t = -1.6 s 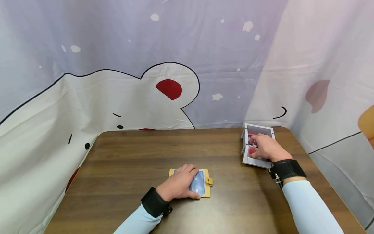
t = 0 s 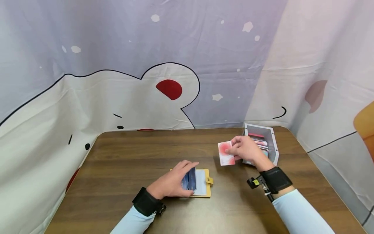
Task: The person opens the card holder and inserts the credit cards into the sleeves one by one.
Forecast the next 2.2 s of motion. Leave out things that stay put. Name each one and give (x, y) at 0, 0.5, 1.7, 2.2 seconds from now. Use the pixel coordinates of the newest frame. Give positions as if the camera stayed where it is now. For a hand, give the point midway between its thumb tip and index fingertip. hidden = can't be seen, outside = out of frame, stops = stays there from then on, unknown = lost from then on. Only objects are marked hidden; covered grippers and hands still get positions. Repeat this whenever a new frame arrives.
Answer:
pink and white credit card: (226, 153) (199, 169) (184, 182) (183, 181)
left hand: (198, 179) (187, 181) stops
right hand: (229, 150) (203, 164) (188, 176) (189, 173)

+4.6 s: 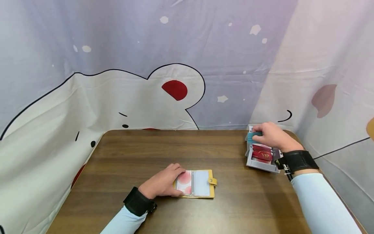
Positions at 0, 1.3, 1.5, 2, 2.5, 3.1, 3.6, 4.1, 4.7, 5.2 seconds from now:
teal credit card: (255, 137) (191, 185) (193, 185) (199, 187) (202, 187) (202, 183) stops
red VIP card: (262, 154) (262, 154) (262, 154) (262, 154) (262, 154) (262, 154) (262, 154) (261, 153) (263, 141) (238, 158)
right hand: (256, 138) (184, 183) (185, 185) (193, 186) (196, 186) (226, 153) (260, 154) (256, 152) (262, 140) (237, 156)

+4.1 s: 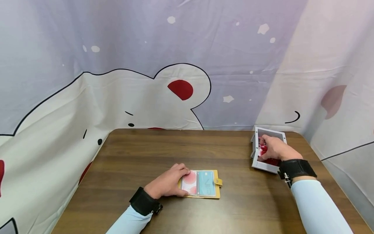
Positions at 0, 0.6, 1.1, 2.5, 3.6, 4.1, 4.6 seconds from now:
red VIP card: (267, 154) (269, 142) (243, 158) (223, 171) (204, 177) (198, 181) (193, 182)
left hand: (191, 185) (191, 186) (192, 185) (214, 182) (191, 185) stops
right hand: (262, 153) (268, 141) (242, 156) (223, 167) (205, 171) (200, 176) (199, 175)

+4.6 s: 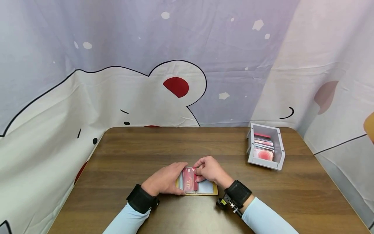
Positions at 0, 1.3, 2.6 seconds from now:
yellow card holder: (196, 182) (197, 181) (204, 181)
left hand: (188, 180) (182, 181) (211, 177)
right hand: (196, 172) (226, 180) (214, 178)

